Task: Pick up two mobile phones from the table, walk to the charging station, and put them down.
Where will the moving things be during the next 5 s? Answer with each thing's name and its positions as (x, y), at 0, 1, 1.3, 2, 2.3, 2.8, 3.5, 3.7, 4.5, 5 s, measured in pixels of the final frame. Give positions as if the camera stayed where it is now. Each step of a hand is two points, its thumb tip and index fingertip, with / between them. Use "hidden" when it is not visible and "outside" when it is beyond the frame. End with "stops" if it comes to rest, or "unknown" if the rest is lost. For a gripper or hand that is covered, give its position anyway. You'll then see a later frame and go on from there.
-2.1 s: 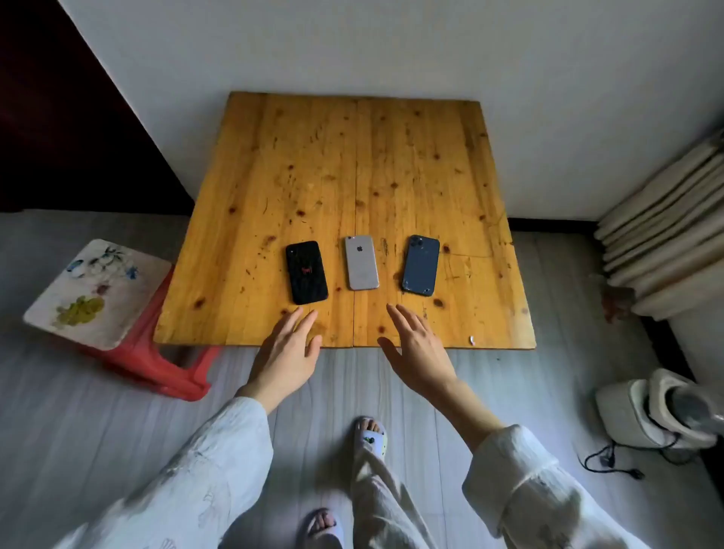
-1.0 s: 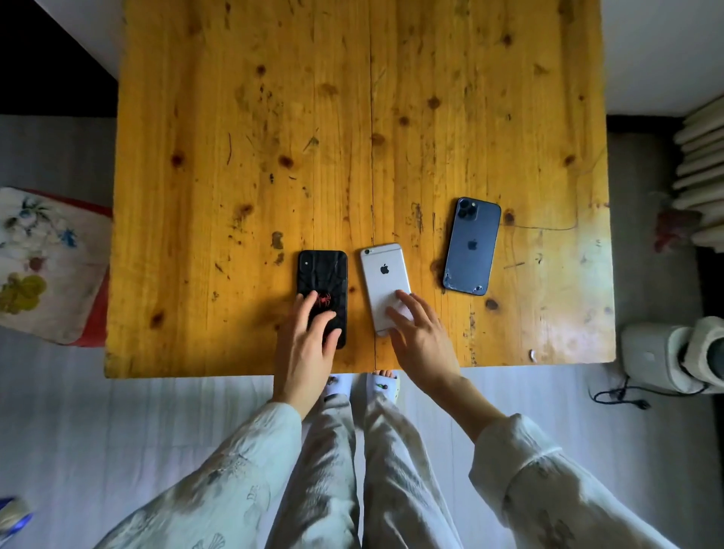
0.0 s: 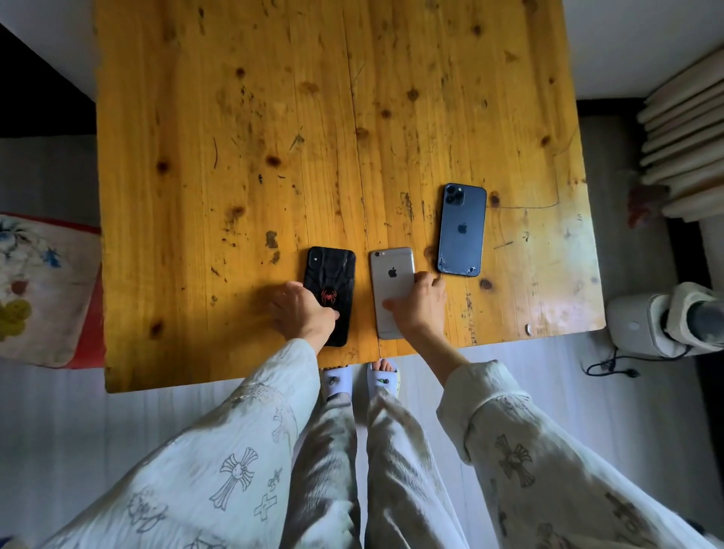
black phone with red spider case: (328, 295) (499, 409) outside outside outside outside outside outside outside outside
silver iPhone: (394, 292) (604, 476) outside outside hidden hidden hidden hidden outside outside
left hand: (335, 314)/(300, 290) (486, 391)/(491, 375) outside outside outside outside outside outside outside outside
right hand: (385, 301)/(415, 281) (606, 476)/(585, 458) outside outside outside unknown

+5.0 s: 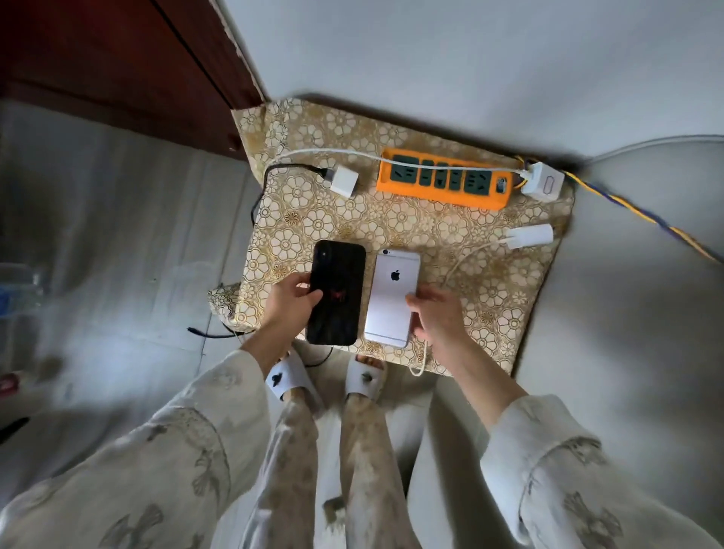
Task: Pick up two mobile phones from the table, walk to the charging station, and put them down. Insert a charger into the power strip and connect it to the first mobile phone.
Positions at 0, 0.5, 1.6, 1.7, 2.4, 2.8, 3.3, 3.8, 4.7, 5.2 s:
small white charger adapter: (343, 181) (343, 181) (417, 145) (419, 153) (423, 159) (416, 164) stops
black braided multi-head charging cable: (255, 211) (255, 211) (293, 157) (293, 157) (300, 157) (297, 167) (296, 172) (297, 175) (275, 180) (268, 251)
left hand: (319, 292)/(317, 278) (334, 285)/(297, 217) (339, 306)/(294, 222) (339, 305)/(294, 222) (338, 305)/(297, 222) (338, 307)/(296, 222) (337, 308)/(296, 223) (339, 306)/(294, 221) (289, 279)/(290, 246) (245, 286)/(232, 243)
right hand: (408, 300)/(404, 289) (400, 226)/(397, 225) (402, 156)/(410, 130) (407, 163)/(412, 135) (423, 176)/(425, 146) (418, 176)/(415, 148) (409, 184)/(412, 158) (407, 184)/(411, 160) (283, 191)/(268, 141) (238, 241)/(235, 247)

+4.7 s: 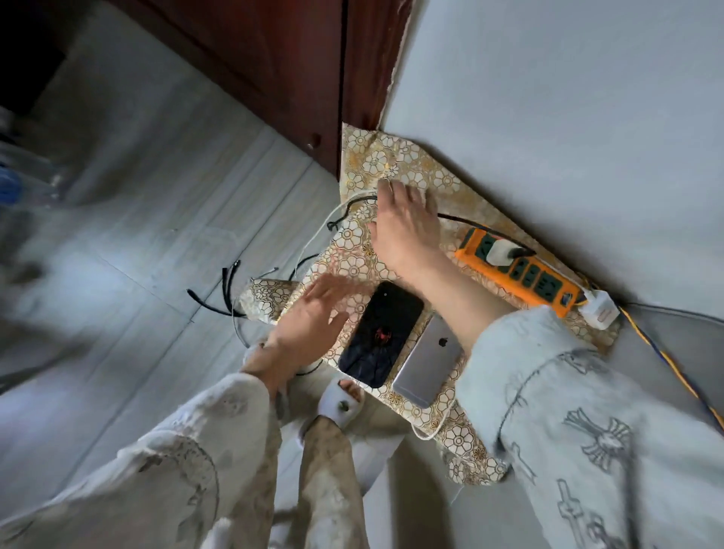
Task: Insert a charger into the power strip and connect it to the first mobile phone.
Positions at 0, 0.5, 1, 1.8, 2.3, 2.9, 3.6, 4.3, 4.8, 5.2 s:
black braided multi-head charging cable: (356, 200) (325, 273) (273, 215) (254, 408) hidden hidden hidden hidden hidden hidden
left hand: (350, 308)/(363, 277) (314, 302)/(318, 257) (194, 276)/(209, 270) (35, 435)/(163, 319) unknown
right hand: (377, 225)/(384, 176) (348, 271)/(338, 273) (412, 269)/(421, 224) (221, 409)/(126, 458) unknown

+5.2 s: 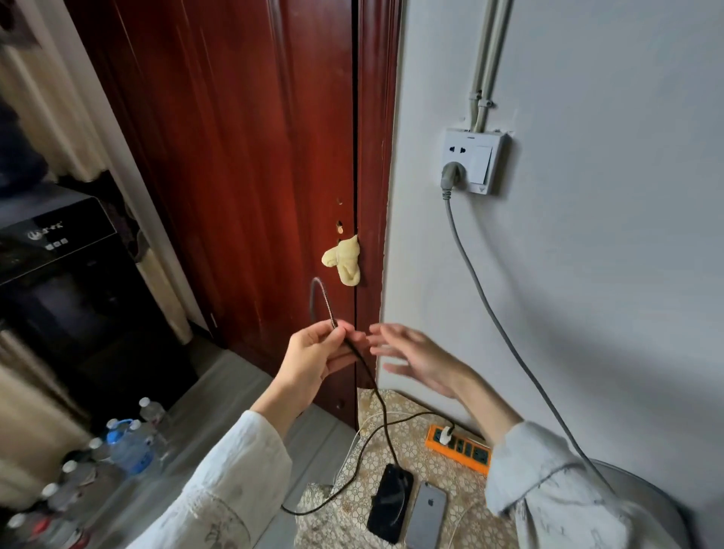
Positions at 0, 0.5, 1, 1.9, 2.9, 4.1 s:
black braided multi-head charging cable: (335, 325) (341, 322) (380, 354) (372, 376) (403, 390) (351, 418)
left hand: (342, 328)/(356, 330) (317, 308)/(333, 324) (363, 354)/(372, 370) (396, 353)/(400, 374) (373, 314)/(383, 309) (320, 389)/(344, 377)
right hand: (377, 326)/(364, 331) (416, 381)/(410, 389) (398, 359)/(396, 365) (414, 349)/(412, 319) (393, 342)/(388, 337) (347, 353)/(346, 364)

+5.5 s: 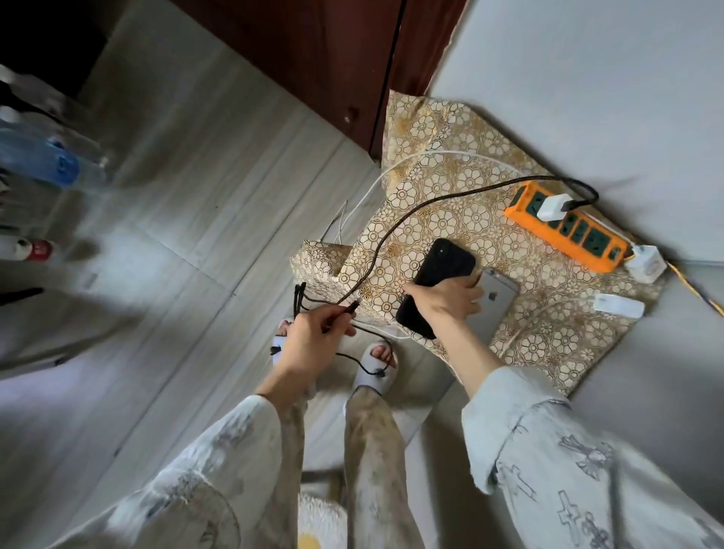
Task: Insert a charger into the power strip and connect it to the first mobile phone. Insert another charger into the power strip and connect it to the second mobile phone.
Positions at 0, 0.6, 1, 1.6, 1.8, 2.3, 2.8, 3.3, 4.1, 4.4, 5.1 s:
black phone with red spider case: (436, 288) (433, 304) (445, 307) (448, 298) (447, 295) (448, 288) (426, 283) (402, 258) stops
black braided multi-head charging cable: (351, 292) (353, 297) (354, 299) (357, 297) (358, 297) (362, 282) (348, 286) (319, 230) (365, 221) stops
large white charger adapter: (645, 264) (645, 264) (645, 264) (645, 264) (645, 264) (645, 264) (645, 264) (645, 264) (645, 264) (636, 258) (605, 222)
white charging cable: (413, 156) (413, 156) (413, 156) (413, 156) (413, 156) (413, 156) (413, 156) (413, 156) (413, 156) (413, 156) (440, 161)
left hand: (345, 314)/(353, 316) (388, 327)/(399, 322) (393, 330)/(398, 336) (394, 326)/(393, 331) (391, 327)/(387, 335) (386, 321)/(376, 302) (343, 293)/(345, 304) (310, 236)/(312, 233) (469, 310)/(481, 258) (484, 322)/(493, 246) (482, 325)/(493, 244)
right hand: (402, 283)/(471, 280) (429, 276)/(426, 299) (434, 280)/(436, 300) (431, 276)/(435, 291) (425, 278)/(430, 292) (421, 278)/(440, 288) (396, 275)/(427, 279) (369, 251)/(431, 256) (599, 274)/(607, 266) (632, 272)/(650, 249) (599, 237)/(617, 205)

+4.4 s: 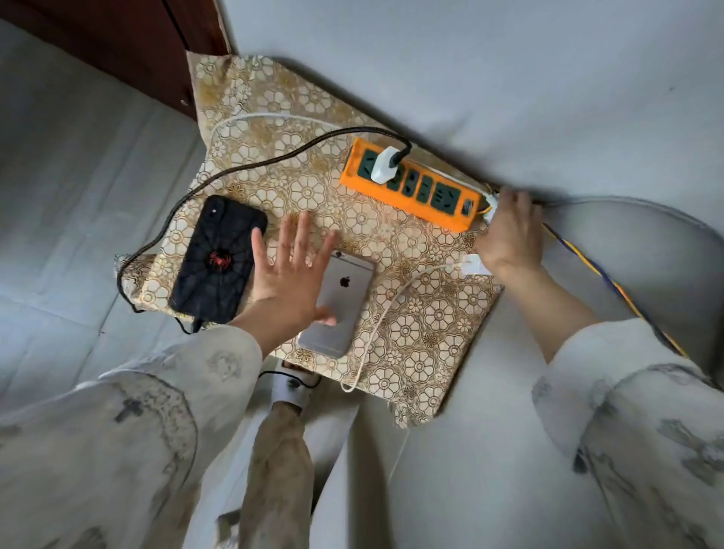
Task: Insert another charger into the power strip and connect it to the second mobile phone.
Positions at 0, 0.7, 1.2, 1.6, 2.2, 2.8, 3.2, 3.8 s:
large white charger adapter: (494, 208) (446, 172) (428, 177) (420, 178) stops
white charging cable: (271, 115) (294, 136) (291, 152) (279, 177) (281, 187) (270, 169) (240, 188) (251, 211)
left hand: (342, 313)/(330, 222) (343, 316)/(329, 220) (341, 316)/(329, 222) (341, 316)/(327, 222) (343, 316)/(328, 222) (228, 293)/(245, 279) (112, 266)/(120, 216) (149, 229)/(163, 219)
right hand: (491, 224)/(504, 196) (438, 191)/(453, 151) (424, 195)/(430, 152) (412, 190)/(419, 158) (412, 193)/(420, 153) (239, 172)/(247, 117) (186, 162)/(191, 169) (195, 199)/(196, 216)

